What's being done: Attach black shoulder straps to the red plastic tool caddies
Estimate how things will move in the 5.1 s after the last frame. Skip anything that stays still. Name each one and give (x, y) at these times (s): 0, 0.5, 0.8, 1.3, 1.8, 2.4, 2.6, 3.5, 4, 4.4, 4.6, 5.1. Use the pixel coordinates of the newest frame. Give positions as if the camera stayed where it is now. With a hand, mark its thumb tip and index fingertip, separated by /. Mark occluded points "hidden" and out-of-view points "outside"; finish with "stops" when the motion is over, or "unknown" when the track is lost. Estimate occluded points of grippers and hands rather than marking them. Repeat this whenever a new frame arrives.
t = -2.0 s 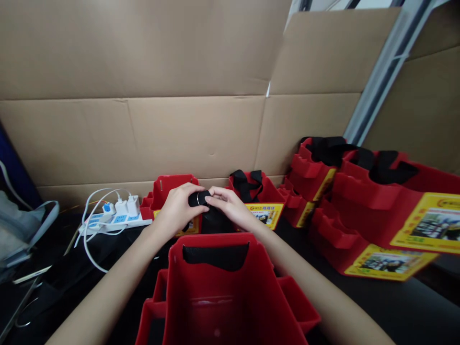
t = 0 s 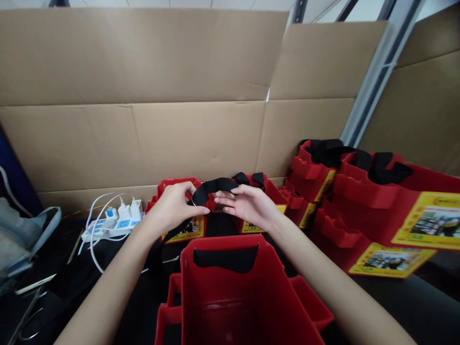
black strap with metal rings: (214, 188) (226, 175) (213, 192) (216, 198) (211, 199) (215, 203) (213, 210) (208, 208) (209, 206) (208, 210) (210, 208) (219, 199)
left hand: (209, 209)/(197, 199) (207, 210)/(196, 207) (215, 205)/(205, 196) (217, 214)/(211, 206) (212, 215)/(209, 209) (210, 203)/(216, 186) (215, 206)/(221, 202) (205, 205)/(204, 211) (210, 203)/(208, 207) (216, 209)/(213, 209) (217, 207)/(215, 195) (214, 204)/(213, 203)
right hand: (233, 188)/(232, 190) (269, 168)/(270, 166) (234, 191)/(238, 192) (227, 196)/(225, 199) (223, 197)/(220, 198) (220, 205)/(220, 208) (219, 213)/(217, 217) (218, 204)/(217, 198) (218, 205)/(219, 199) (217, 207)/(217, 197) (221, 203)/(221, 192) (242, 180)/(245, 175)

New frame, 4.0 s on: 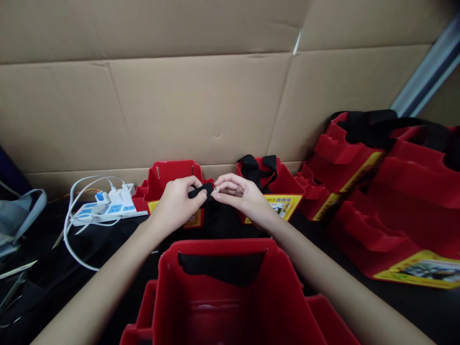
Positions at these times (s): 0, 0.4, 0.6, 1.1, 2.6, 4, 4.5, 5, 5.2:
black strap with metal rings: (204, 195) (202, 199) (205, 196) (217, 186) (203, 213) (210, 205) (217, 208) (222, 205) (219, 200)
left hand: (205, 191)/(203, 195) (213, 198)/(210, 197) (214, 196)/(213, 181) (210, 192)/(209, 191) (212, 206)/(210, 204) (205, 200)/(209, 197) (217, 200)/(212, 207) (215, 201)/(219, 197) (216, 198)/(216, 185)
right hand: (215, 194)/(217, 187) (213, 196)/(215, 184) (219, 191)/(220, 177) (249, 163)/(253, 156) (213, 199)/(210, 205) (214, 204)/(210, 201) (214, 206)/(212, 204) (218, 199)/(223, 200) (217, 197)/(220, 192)

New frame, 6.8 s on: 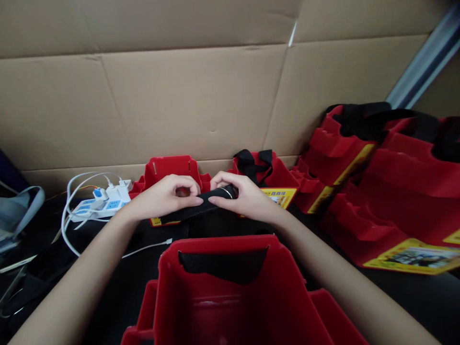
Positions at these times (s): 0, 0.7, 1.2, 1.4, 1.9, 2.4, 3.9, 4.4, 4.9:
black strap with metal rings: (208, 201) (215, 201) (219, 201) (219, 200) (202, 200) (200, 195) (208, 192) (210, 118) (249, 236)
left hand: (203, 200)/(192, 202) (219, 200)/(206, 207) (223, 205)/(228, 208) (221, 203)/(227, 209) (190, 197)/(188, 204) (204, 199)/(202, 200) (214, 187)/(208, 185) (213, 21)/(184, 35) (262, 311)/(254, 316)
right hand: (211, 197)/(215, 192) (214, 180)/(220, 187) (216, 179)/(223, 187) (218, 178)/(224, 187) (211, 195)/(211, 199) (211, 195)/(211, 195) (223, 163)/(205, 157) (204, 217)/(191, 194) (219, 199)/(201, 192)

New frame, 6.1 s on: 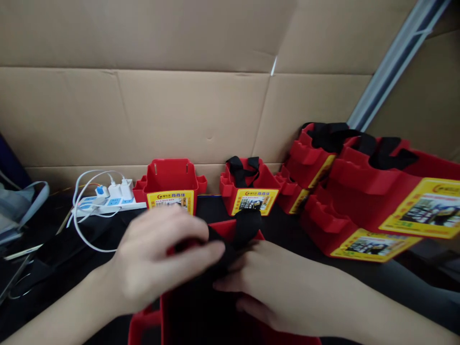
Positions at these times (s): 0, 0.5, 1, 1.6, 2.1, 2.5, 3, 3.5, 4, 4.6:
red plastic tool caddy: (216, 292) (245, 230) (268, 180) (260, 154) stops
black strap with metal rings: (226, 249) (260, 136) stops
red plastic tool caddy: (171, 187) (171, 187) (171, 187) (171, 187) (171, 187) (171, 187) (171, 187) (171, 187) (171, 187) (195, 221)
white charging cable: (92, 246) (92, 246) (92, 246) (92, 246) (92, 246) (92, 246) (110, 233) (75, 179) (92, 202) (92, 202)

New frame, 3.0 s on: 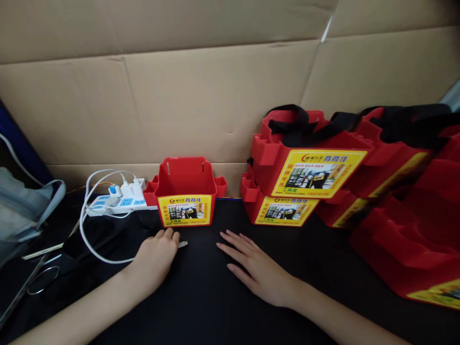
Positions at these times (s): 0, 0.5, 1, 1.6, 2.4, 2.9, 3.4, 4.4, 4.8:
red plastic tool caddy: (185, 193) (185, 193) (185, 193) (213, 241) (219, 246) (216, 254) (216, 254) (191, 258) (196, 262)
black strap: (101, 241) (101, 241) (101, 241) (101, 241) (132, 198) hidden (218, 162) (231, 212) (240, 210)
white charging cable: (104, 260) (67, 187) (92, 186) stops
left hand: (168, 245)/(178, 240) (139, 187)/(141, 186) (150, 184)/(156, 178) (155, 223)/(164, 212) unknown

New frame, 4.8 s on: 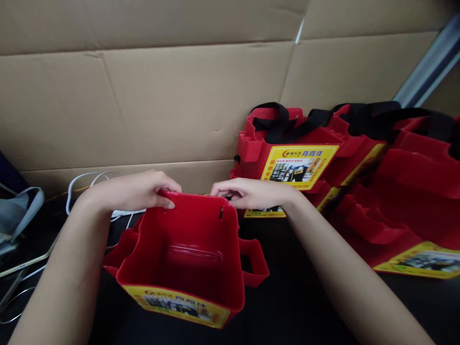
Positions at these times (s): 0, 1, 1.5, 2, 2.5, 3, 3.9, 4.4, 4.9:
red plastic tool caddy: (187, 259) (191, 267) (191, 273) (188, 269) (192, 276) (194, 266) (202, 296) (201, 273) (212, 264)
black strap: (223, 203) (221, 212) (219, 218) (190, 219) (212, 231) (180, 246) (173, 255) (184, 257) (195, 260)
left hand: (172, 206)/(171, 212) (210, 207)/(225, 211) (220, 215)/(218, 221) (187, 203)/(173, 207) (214, 222)/(199, 227) (157, 251)/(155, 254) (165, 186)/(149, 203) unknown
right hand: (222, 203)/(215, 209) (228, 201)/(224, 203) (227, 213)/(212, 196) (229, 213)/(221, 213) (228, 215)/(221, 215) (225, 214)/(223, 214) (233, 224)/(219, 226) (229, 213)/(237, 220) (245, 208)/(231, 213)

